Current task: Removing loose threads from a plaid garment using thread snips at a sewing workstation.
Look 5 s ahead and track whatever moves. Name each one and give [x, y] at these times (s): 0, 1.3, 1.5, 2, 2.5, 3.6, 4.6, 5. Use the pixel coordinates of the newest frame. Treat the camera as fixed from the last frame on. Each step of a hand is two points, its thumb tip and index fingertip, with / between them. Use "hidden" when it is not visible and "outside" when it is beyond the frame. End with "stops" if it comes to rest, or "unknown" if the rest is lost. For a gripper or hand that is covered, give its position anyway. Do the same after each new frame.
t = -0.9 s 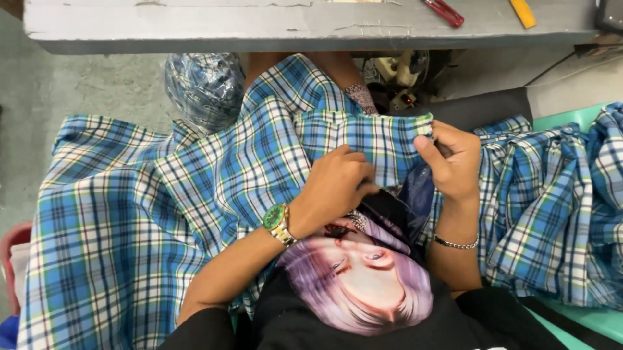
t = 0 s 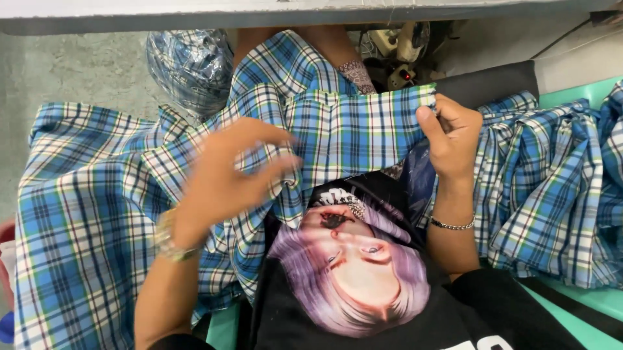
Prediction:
blue plaid garment: [200, 175] [207, 179] [206, 179] [228, 165] [221, 175] [198, 178] stops
red thread snips: outside outside outside outside outside outside [354, 115] [351, 121]
left hand: [290, 161]/[290, 147] [394, 121]/[403, 82] [388, 102]/[385, 102] [273, 83]/[270, 86] [395, 92]/[393, 107] [355, 99]/[357, 98] [335, 88]/[337, 96] [328, 84]/[332, 87]
right hand: [421, 106]/[446, 139] [449, 105]/[452, 142] [447, 102]/[439, 141] [422, 108]/[420, 142] [437, 101]/[435, 137] outside [367, 102]/[346, 120] [364, 104]/[338, 123]

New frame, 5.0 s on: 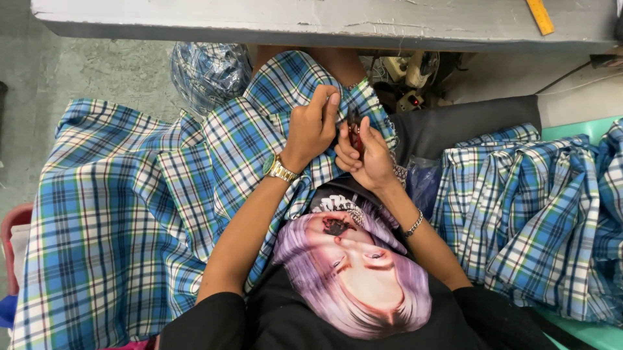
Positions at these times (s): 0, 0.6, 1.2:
right hand: [368, 117]/[342, 134] [367, 112]/[343, 120] [362, 115]/[342, 126]

